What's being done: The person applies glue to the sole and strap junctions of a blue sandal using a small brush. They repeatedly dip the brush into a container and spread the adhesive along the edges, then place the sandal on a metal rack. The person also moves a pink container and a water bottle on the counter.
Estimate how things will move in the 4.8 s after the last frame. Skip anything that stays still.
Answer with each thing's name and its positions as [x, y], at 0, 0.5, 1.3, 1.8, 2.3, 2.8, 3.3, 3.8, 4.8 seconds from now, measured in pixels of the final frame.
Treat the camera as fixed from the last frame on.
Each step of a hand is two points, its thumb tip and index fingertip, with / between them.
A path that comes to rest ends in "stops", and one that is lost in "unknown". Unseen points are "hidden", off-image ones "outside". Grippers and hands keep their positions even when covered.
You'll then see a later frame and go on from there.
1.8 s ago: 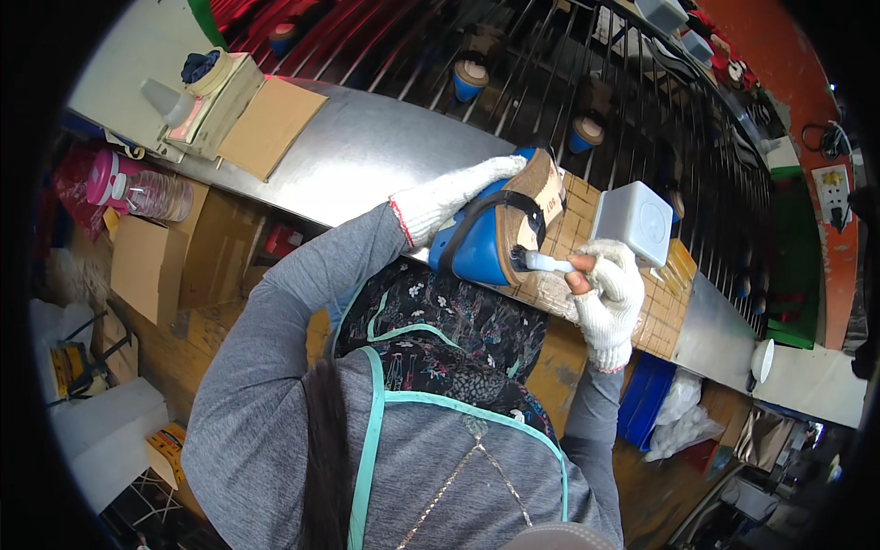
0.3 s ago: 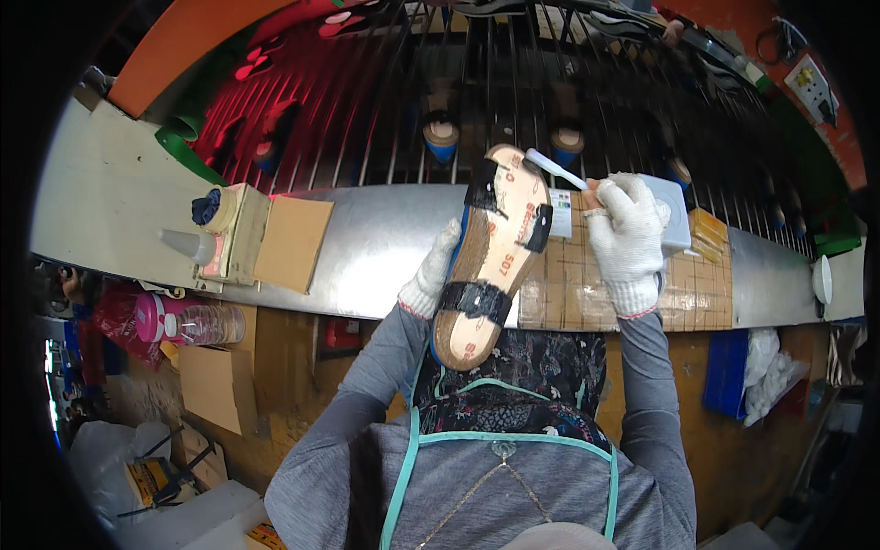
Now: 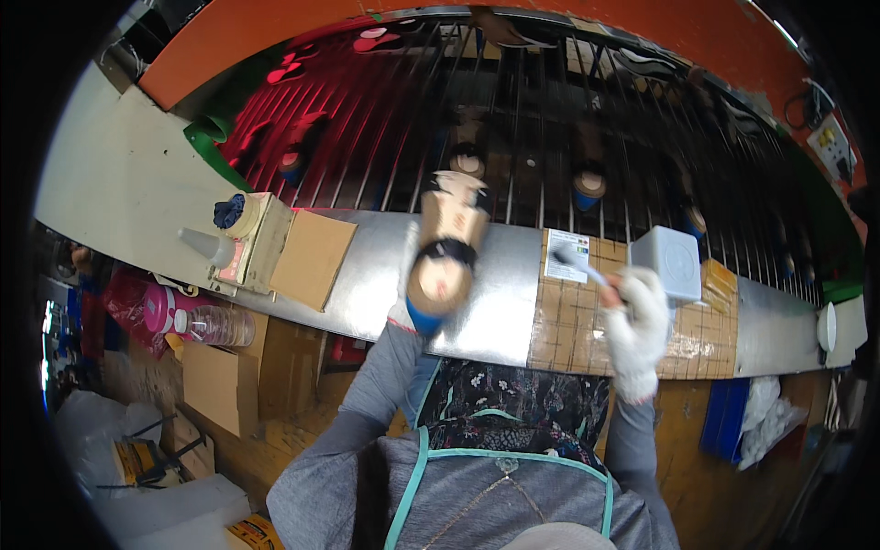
small white glue brush: [583, 267] [721, 357] [787, 309] [807, 301] [804, 249] [814, 251] [772, 466] [759, 525] [533, 123]
black-strapped sandal on blue last: [447, 250] [365, 144] hidden hidden hidden hidden [373, 125] [405, 73] [395, 66]
black-strapped sandal on blue last: [808, 268] [808, 268] [808, 268] [808, 268] [798, 232] hidden hidden hidden hidden
left hand: [412, 231]/[459, 231] [352, 158]/[367, 151] [374, 132]/[356, 131] [452, 164]/[413, 133] [357, 244]/[312, 227] [462, 131]/[425, 111] [373, 160]/[350, 156] [431, 100]/[436, 93] [462, 310]/[466, 286]
right hand: [607, 293]/[611, 288] [712, 382]/[710, 378] [781, 312]/[777, 304] [804, 294]/[800, 291] [799, 248]/[796, 242] [807, 256]/[799, 246] [768, 474]/[774, 462] [739, 527]/[747, 510] [518, 158]/[543, 142]

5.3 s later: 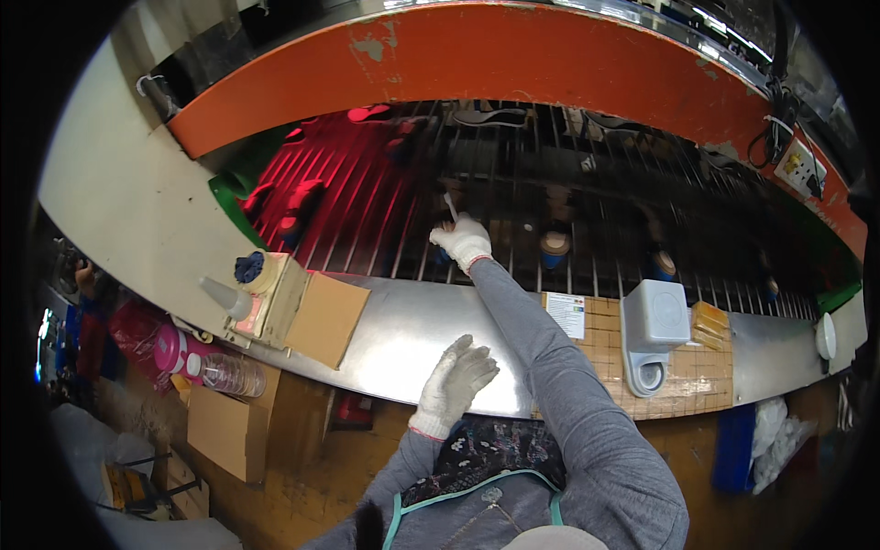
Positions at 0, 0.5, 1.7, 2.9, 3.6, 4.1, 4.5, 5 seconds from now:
small white glue brush: [451, 208] [571, 309] [659, 388] [585, 313] [586, 315] [580, 336] [580, 358] [580, 334]
black-strapped sandal on blue last: [447, 220] [492, 341] [418, 327] [546, 346] [538, 345] stops
left hand: [449, 352]/[468, 337] [456, 350]/[498, 330] [444, 338]/[436, 310] [543, 345]/[539, 330] [536, 341]/[538, 329] [533, 341]/[538, 328] [530, 340]/[532, 331] [527, 335]/[537, 335]
right hand: [435, 233]/[454, 226] [556, 360]/[563, 343] [671, 401]/[674, 406] [598, 341]/[603, 325] [610, 336]/[613, 315] [615, 342]/[615, 324] [600, 375]/[602, 360] [613, 366]/[615, 343]

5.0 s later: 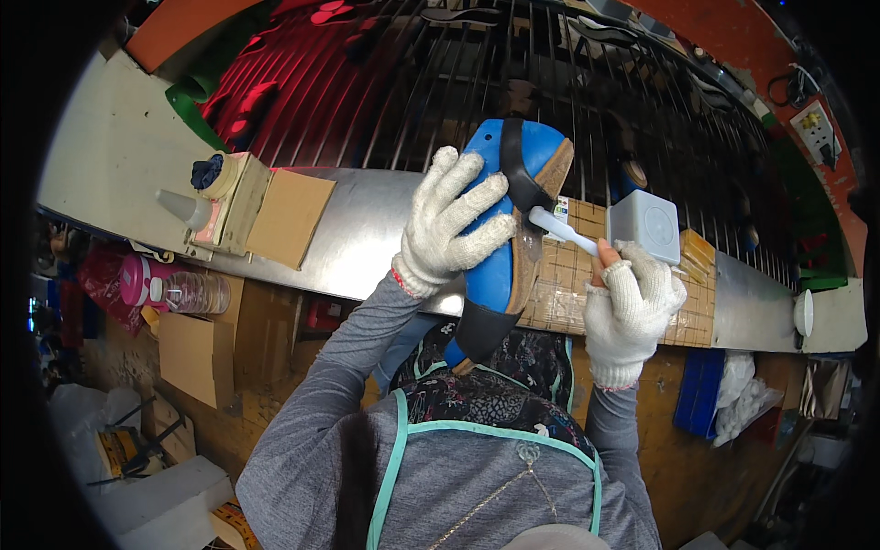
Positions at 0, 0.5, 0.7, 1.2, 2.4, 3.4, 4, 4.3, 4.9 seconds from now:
small white glue brush: [561, 230] [553, 245] [550, 258] [546, 277] [543, 243] [553, 260] [550, 244] [559, 240] [564, 200]
black-strapped sandal on blue last: [506, 241] [507, 234] [506, 233] [506, 220] [490, 205] [504, 191] [497, 188] [517, 197] [539, 198]
left hand: [499, 226]/[511, 224] [502, 218]/[507, 209] [504, 216]/[505, 201] [509, 203]/[496, 179] [496, 189]/[480, 161] [492, 177]/[484, 140] [480, 175]/[477, 140] [494, 189]/[495, 150] [517, 255]/[523, 205]
right hand: [596, 272]/[601, 245] [584, 268]/[587, 253] [574, 279]/[579, 264] [567, 294]/[574, 278] [562, 272]/[569, 258] [562, 291]/[566, 279] [565, 271]/[571, 260] [570, 267]/[576, 249] [584, 222]/[587, 204]

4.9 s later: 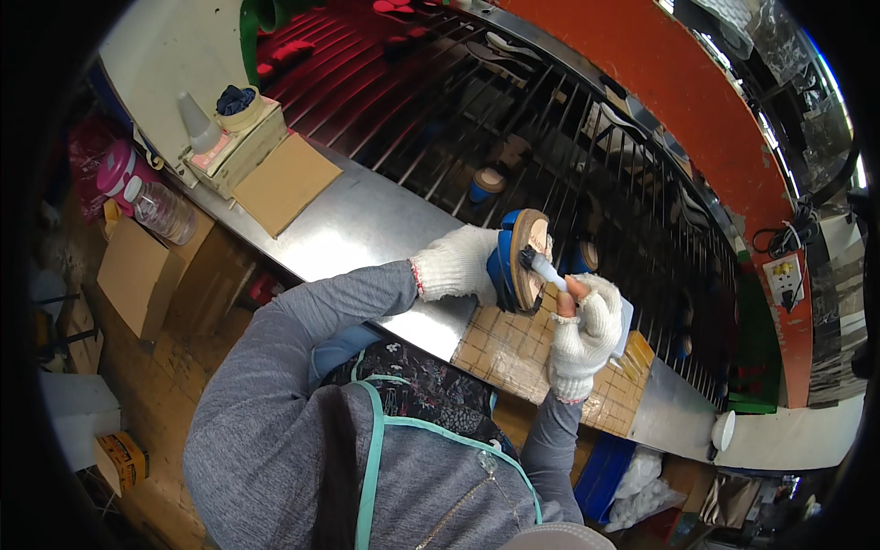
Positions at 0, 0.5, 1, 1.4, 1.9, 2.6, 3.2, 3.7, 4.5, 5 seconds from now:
small white glue brush: [546, 271] [535, 291] [536, 297] [577, 388] [571, 395] [536, 295] [537, 272] [540, 293] [506, 314] [514, 292]
black-strapped sandal on blue last: [520, 261] [508, 296] [503, 323] [464, 298] [446, 265] [499, 310] [490, 305] [493, 308] [478, 297] [479, 295]
left hand: [482, 304]/[502, 261] [471, 355]/[504, 329] [468, 372]/[509, 351] [437, 228]/[485, 263] [413, 224]/[453, 237] [485, 282]/[501, 292] [480, 271]/[492, 289] [492, 257]/[508, 283] [469, 251]/[488, 269] [471, 255]/[484, 269]
right hand: [556, 295]/[565, 281] [547, 310]/[557, 296] [555, 322]/[557, 312] [577, 414]/[582, 412] [576, 408]/[572, 413] [542, 321]/[551, 313] [548, 298]/[558, 288] [547, 314]/[559, 305] [513, 339]/[518, 333] [527, 321]/[537, 312]

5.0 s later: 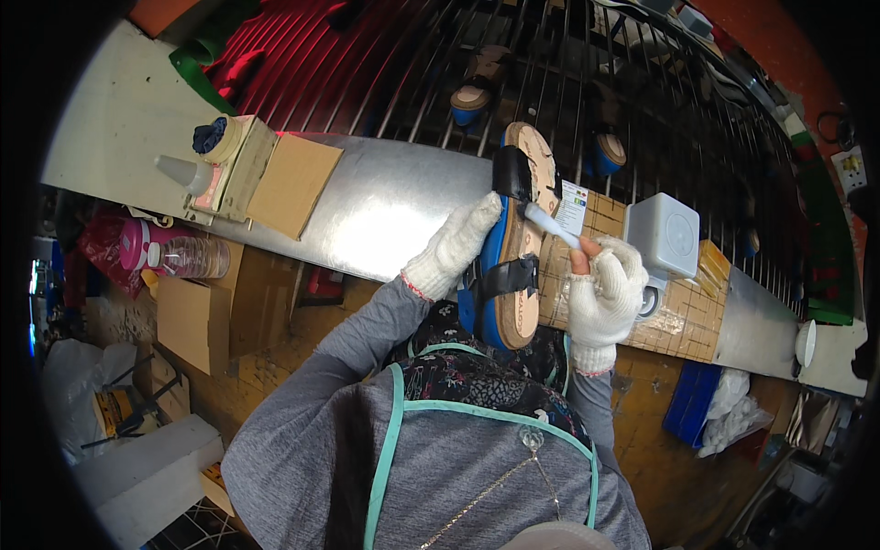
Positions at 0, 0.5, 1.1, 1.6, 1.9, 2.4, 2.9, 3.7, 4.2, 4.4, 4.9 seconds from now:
small white glue brush: [551, 225] [546, 263] [558, 273] [549, 264] [551, 276] [544, 281] [513, 285] [560, 266] [577, 163] [507, 194] [602, 236]
black-strapped sandal on blue last: [516, 236] [510, 230] [503, 237] [486, 235] [492, 234] [499, 263] [505, 312] [506, 307] [493, 226] [466, 204] [363, 54]
left hand: [490, 196]/[517, 204] [493, 178]/[514, 172] [489, 178]/[513, 177] [487, 183]/[496, 182] [484, 173]/[496, 174] [495, 183]/[531, 199] [504, 258]/[548, 277] [539, 262]/[547, 339] [449, 172]/[519, 196] [428, 172]/[477, 184] [342, 78]/[367, 72]
right hand: [574, 255]/[584, 242] [566, 285]/[577, 272] [573, 293]/[577, 283] [575, 293]/[583, 280] [571, 298]/[580, 284] [564, 297]/[572, 278] [549, 281]/[545, 261] [596, 274]/[596, 263] [598, 203]/[607, 201] [552, 218]/[560, 211] [607, 260]/[611, 258]

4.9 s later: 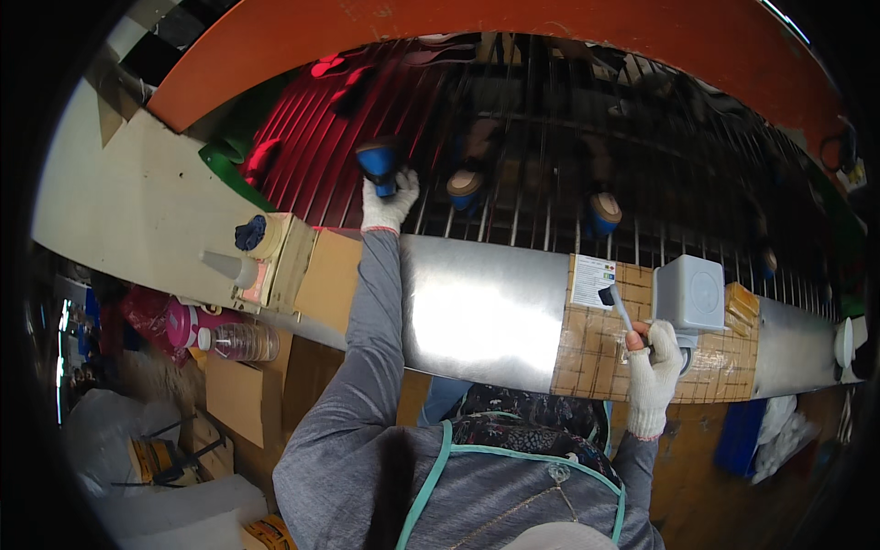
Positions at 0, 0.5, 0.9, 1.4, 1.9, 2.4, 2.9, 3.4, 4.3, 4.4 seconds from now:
small white glue brush: [620, 309] [618, 308] [626, 316] [702, 372] [704, 382] [684, 367] [681, 381] [663, 345] [630, 281] [626, 289]
black-strapped sandal on blue last: [381, 158] [354, 158] [358, 165] stops
black-strapped sandal on blue last: [469, 170] [469, 170] [469, 170] [452, 170] [441, 164] [409, 256] [525, 316] [601, 331] [574, 336] [573, 335]
left hand: [366, 173]/[389, 165] [333, 175]/[345, 168] [398, 149]/[373, 146] [444, 150]/[447, 153] [388, 164]/[436, 150] [433, 266]/[423, 235] [517, 298]/[496, 263] [584, 323]/[588, 282] [554, 352]/[548, 274] [555, 349]/[548, 273]
right hand: [627, 332]/[631, 328] [627, 331]/[631, 328] [633, 340]/[635, 334] [697, 390]/[695, 387] [699, 402]/[697, 398] [690, 393]/[695, 395] [685, 395]/[678, 399] [670, 370]/[684, 357] [650, 308]/[662, 289] [645, 315]/[656, 298]

